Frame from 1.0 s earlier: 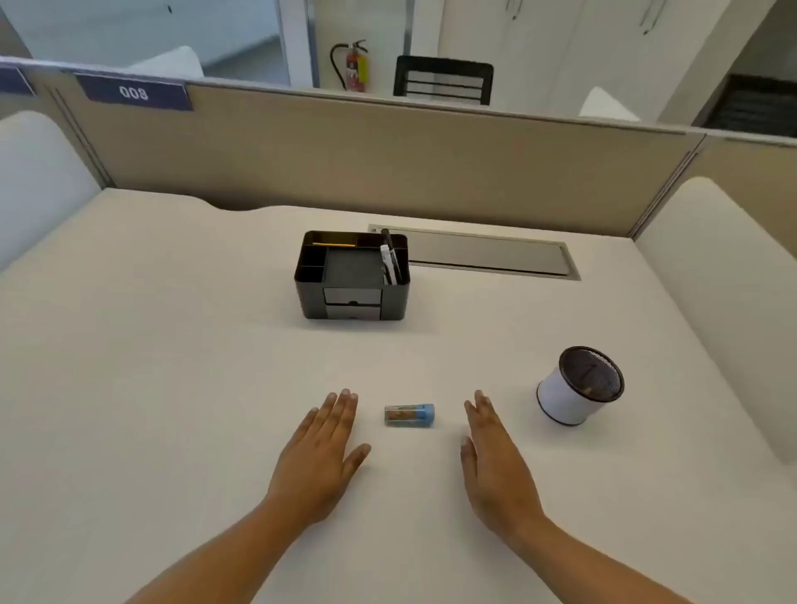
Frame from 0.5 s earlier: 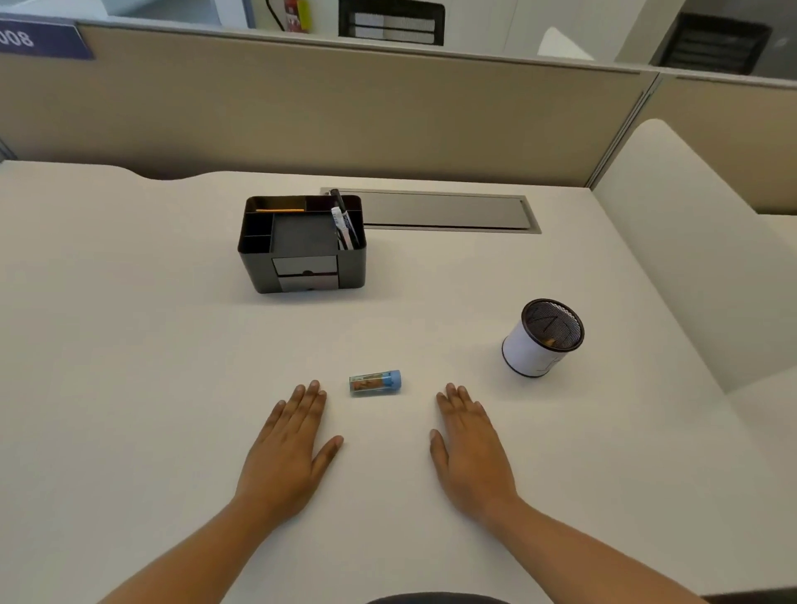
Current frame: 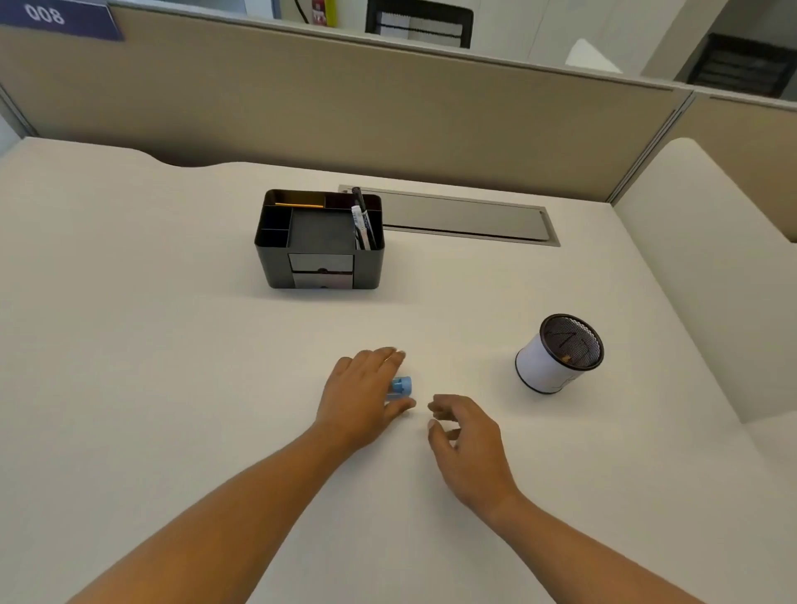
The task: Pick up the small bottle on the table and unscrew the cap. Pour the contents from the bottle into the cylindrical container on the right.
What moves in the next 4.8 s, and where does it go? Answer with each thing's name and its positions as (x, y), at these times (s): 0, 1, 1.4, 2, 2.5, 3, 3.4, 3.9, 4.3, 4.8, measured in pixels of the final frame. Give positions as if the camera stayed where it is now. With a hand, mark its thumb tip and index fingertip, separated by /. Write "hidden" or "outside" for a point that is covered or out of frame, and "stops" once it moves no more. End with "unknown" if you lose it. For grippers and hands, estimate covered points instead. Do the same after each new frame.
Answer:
small clear bottle: (387, 387) (404, 412) (406, 399) (419, 399) (434, 376) (428, 389) (435, 361) (469, 358) (541, 333) (561, 326)
blue bottle cap: (406, 386) (421, 399) (420, 379) (443, 373) (466, 367) (458, 379) (475, 348) (507, 436) (500, 453) (496, 424)
left hand: (411, 394)/(398, 352) (412, 407)/(402, 367) (415, 397)/(409, 376) (446, 407)/(438, 387) (440, 371)/(452, 380) (418, 356)/(432, 411) (433, 366)/(439, 348) (468, 372)/(467, 351) (539, 345)/(539, 326) (567, 334)/(574, 322)
right hand: (435, 421)/(430, 401) (396, 380)/(423, 406) (397, 361)/(419, 391) (430, 357)/(440, 394) (471, 323)/(474, 364) (458, 333)/(469, 368) (486, 311)/(482, 353) (508, 409)/(510, 443) (498, 425)/(497, 452) (492, 431)/(500, 454)

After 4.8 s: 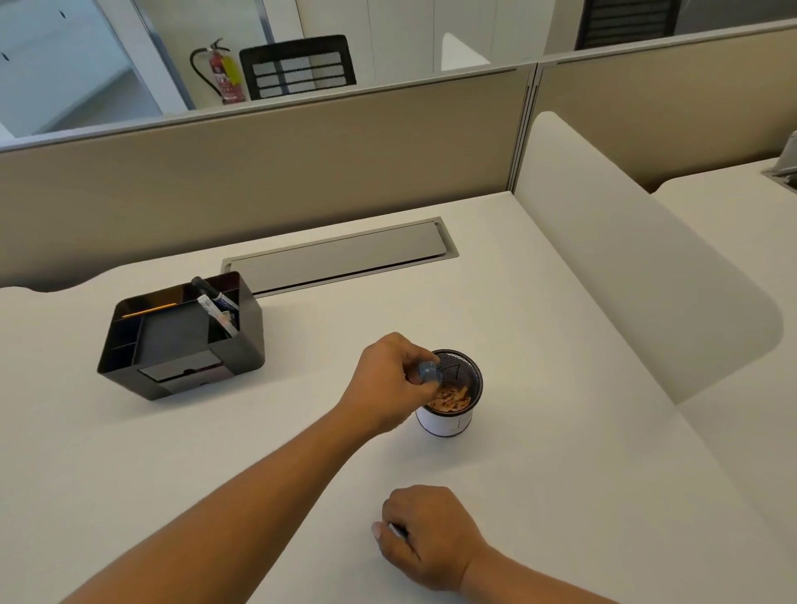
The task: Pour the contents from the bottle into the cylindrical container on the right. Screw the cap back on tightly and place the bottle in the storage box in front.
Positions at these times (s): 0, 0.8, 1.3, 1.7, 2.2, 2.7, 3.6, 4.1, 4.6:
small clear bottle: (425, 371) (262, 488) (178, 551) (154, 563) (151, 561) (163, 554) (155, 347) (164, 348) (150, 351)
blue bottle cap: (361, 514) (321, 468) (228, 527) (209, 545) (203, 538) (206, 531) (188, 338) (194, 338) (175, 343)
left hand: (432, 379)/(438, 362) (271, 503)/(259, 474) (189, 558)/(186, 527) (167, 567)/(159, 540) (165, 564)/(159, 530) (178, 562)/(169, 529) (157, 352)/(154, 327) (166, 355)/(154, 326) (205, 458)/(197, 427)
right hand: (367, 518)/(392, 535) (317, 489)/(317, 453) (232, 544)/(208, 520) (197, 550)/(197, 533) (184, 524)/(192, 531) (188, 533)/(192, 530) (324, 515)/(318, 521) (326, 519)/(322, 523) (322, 504)/(308, 498)

